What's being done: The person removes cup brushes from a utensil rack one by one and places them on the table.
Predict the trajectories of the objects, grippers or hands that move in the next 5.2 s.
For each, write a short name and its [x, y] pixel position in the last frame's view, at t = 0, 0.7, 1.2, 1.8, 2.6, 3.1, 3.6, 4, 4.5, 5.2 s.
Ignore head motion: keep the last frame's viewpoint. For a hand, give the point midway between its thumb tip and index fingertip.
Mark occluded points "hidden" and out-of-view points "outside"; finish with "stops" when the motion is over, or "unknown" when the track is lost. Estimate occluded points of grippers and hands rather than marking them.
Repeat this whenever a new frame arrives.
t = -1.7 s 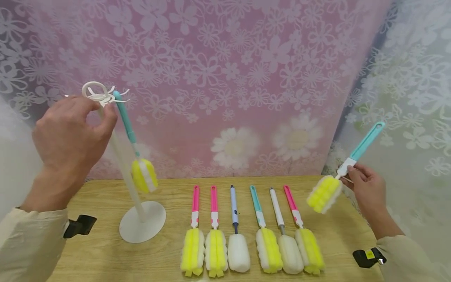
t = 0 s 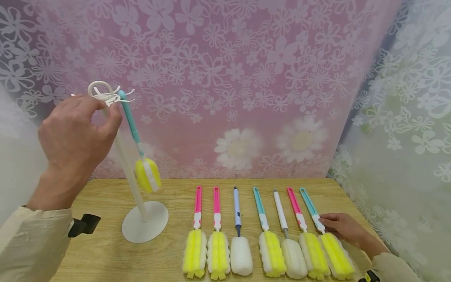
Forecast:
teal-handled yellow sponge cup brush: [139, 146] [139, 146] [139, 146] [139, 146] [139, 146] [139, 146] [138, 154] [139, 154] [149, 147] [190, 164]
right hand: [324, 217] [325, 215] [327, 204] [305, 194] [273, 181] [203, 166] [143, 147] [145, 147] [159, 141] [201, 150]

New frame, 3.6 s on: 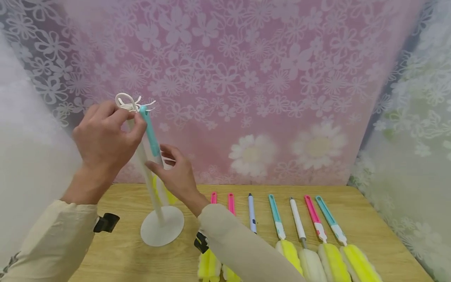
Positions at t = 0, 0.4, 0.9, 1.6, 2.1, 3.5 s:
teal-handled yellow sponge cup brush: [158, 159] [159, 158] [168, 152] [205, 168] [199, 208] [192, 229]
right hand: [161, 152] [163, 152] [175, 147] [216, 156] [208, 190] [203, 214]

